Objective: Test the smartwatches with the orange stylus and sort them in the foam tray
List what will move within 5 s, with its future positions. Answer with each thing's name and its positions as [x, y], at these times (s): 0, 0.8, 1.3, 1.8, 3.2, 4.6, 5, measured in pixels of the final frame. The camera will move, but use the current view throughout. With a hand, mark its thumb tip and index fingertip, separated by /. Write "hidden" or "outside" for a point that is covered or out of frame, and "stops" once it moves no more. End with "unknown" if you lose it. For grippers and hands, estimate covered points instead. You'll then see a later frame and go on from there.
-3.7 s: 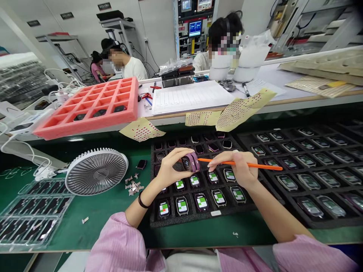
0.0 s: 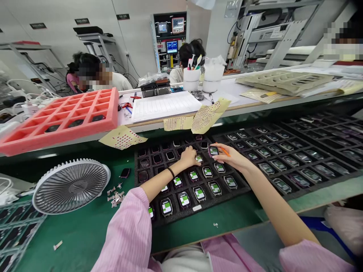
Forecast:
orange stylus: [223, 151] [188, 148] [186, 150] stops
purple smartwatch: [199, 159] [161, 159] [162, 161] [163, 160] [160, 156] [163, 158] [163, 158]
purple smartwatch: [214, 150] [177, 154] [175, 155] [176, 156] [174, 154] [175, 156] [176, 156]
left hand: [200, 166]/[197, 157] [166, 161]/[163, 153] [167, 160]/[165, 157] [165, 158]/[164, 155] [163, 157]/[161, 151] [166, 162]/[164, 153] [164, 159]/[164, 152]
right hand: [213, 158]/[210, 147] [177, 148]/[174, 149] [176, 153]/[173, 150] [175, 154]/[174, 152] [175, 158]/[173, 150] [174, 161]/[172, 151] [174, 156]/[173, 151]

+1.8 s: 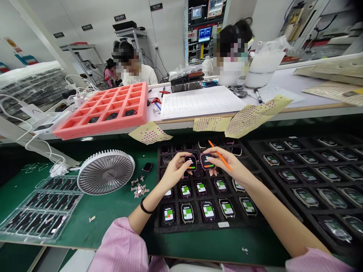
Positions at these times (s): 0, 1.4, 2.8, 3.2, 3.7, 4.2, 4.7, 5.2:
right hand: [207, 158]/[204, 155] [206, 162]/[203, 152] [204, 166]/[202, 153] [204, 160]/[203, 154] [206, 156]/[203, 154] [205, 161]/[203, 154] [205, 161]/[204, 153] [205, 158]/[206, 154]

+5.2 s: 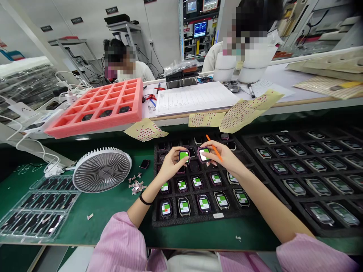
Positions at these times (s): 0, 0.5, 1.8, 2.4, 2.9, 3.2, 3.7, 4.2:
orange stylus: [214, 149] [212, 151] [207, 154] [207, 162] [204, 162] [207, 157] [236, 164] [241, 171]
purple smartwatch: [184, 156] [185, 157] [185, 162] [191, 168] [190, 169] [190, 166] [186, 163] [188, 164]
purple smartwatch: [204, 154] [203, 157] [192, 161] [197, 166] [197, 167] [196, 164] [192, 161] [194, 162]
left hand: [191, 158]/[186, 151] [192, 160]/[187, 153] [196, 169]/[193, 154] [196, 174]/[199, 157] [197, 174]/[199, 159] [193, 170]/[195, 155] stops
right hand: [200, 153]/[201, 149] [196, 159]/[200, 152] [196, 155]/[192, 153] [196, 171]/[188, 160] [194, 174]/[188, 161] [198, 160]/[191, 150] [227, 156]/[207, 166] [227, 162]/[206, 169]

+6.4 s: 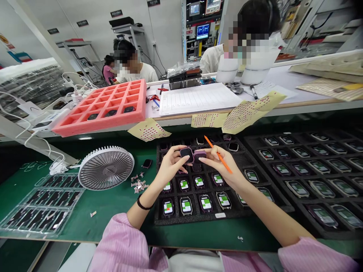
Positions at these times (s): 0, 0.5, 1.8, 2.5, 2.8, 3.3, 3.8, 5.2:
orange stylus: [218, 155] [234, 159] [196, 166] [211, 152] [211, 154] [211, 153] [224, 151] [213, 152]
purple smartwatch: [186, 155] [210, 165] hidden hidden hidden hidden hidden hidden
purple smartwatch: [200, 156] [227, 162] [224, 165] hidden hidden hidden hidden hidden
purple smartwatch: hidden hidden [170, 163] [185, 152] [184, 151] [185, 152] [188, 154] [184, 151]
purple smartwatch: [184, 184] [184, 184] [184, 172] [199, 156] [198, 157] [199, 156] [205, 156] [201, 157]
left hand: [190, 157]/[186, 148] [211, 161]/[212, 160] [172, 168]/[170, 163] [185, 148]/[187, 144] [187, 150]/[187, 145] [185, 148]/[187, 145] [188, 164]/[192, 145] [183, 147]/[187, 143]
right hand: [200, 158]/[216, 160] [220, 158]/[235, 160] [184, 163]/[180, 165] [200, 154]/[196, 150] [199, 156]/[195, 150] [198, 155]/[196, 151] [207, 151]/[200, 149] [199, 156]/[198, 151]

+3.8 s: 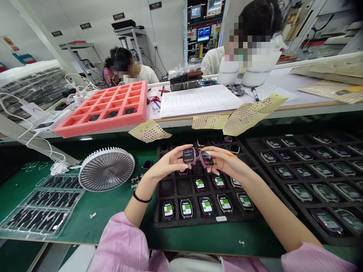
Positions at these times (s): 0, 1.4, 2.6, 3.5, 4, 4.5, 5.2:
orange stylus: [226, 153] [214, 154] [216, 153] stops
left hand: [189, 166]/[193, 147] [184, 148]/[188, 145] [191, 153]/[190, 152] stops
right hand: [208, 153]/[201, 151] [200, 159]/[199, 153] [201, 154]/[202, 153] [204, 152]/[205, 153] [206, 152]/[201, 149] [202, 155]/[204, 151] [206, 152]/[202, 149]

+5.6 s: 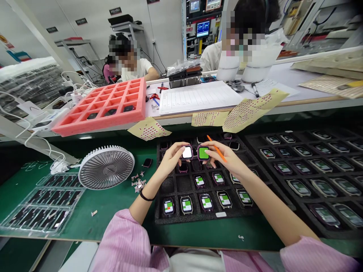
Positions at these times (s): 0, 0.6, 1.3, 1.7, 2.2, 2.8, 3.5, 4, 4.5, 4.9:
orange stylus: [217, 150] [219, 149] [218, 149] [217, 150] [217, 150] [212, 156] [216, 164] [213, 163] [247, 168] [250, 172]
purple smartwatch: [187, 152] [187, 150] [187, 151] [182, 151] [184, 149] [191, 159] [195, 169] [197, 168] [192, 165] [193, 165]
purple smartwatch: [203, 153] [204, 152] [204, 153] [203, 154] [203, 154] [199, 158] [202, 167] [203, 165] [198, 163] [199, 164]
left hand: [186, 147]/[189, 145] [191, 156]/[189, 144] [192, 157]/[190, 145] [189, 149]/[185, 146] [189, 150]/[186, 142] [195, 164]/[199, 152] [203, 175]/[209, 157] [203, 174]/[209, 158] [200, 172]/[202, 152] [200, 172]/[202, 154]
right hand: [205, 150]/[201, 146] [207, 148]/[202, 146] [206, 149]/[201, 146] [205, 150]/[200, 147] [205, 150]/[200, 147] [200, 157]/[194, 148] [201, 170]/[192, 158] [197, 170]/[190, 156] [239, 158]/[218, 169] [238, 160]/[216, 169]

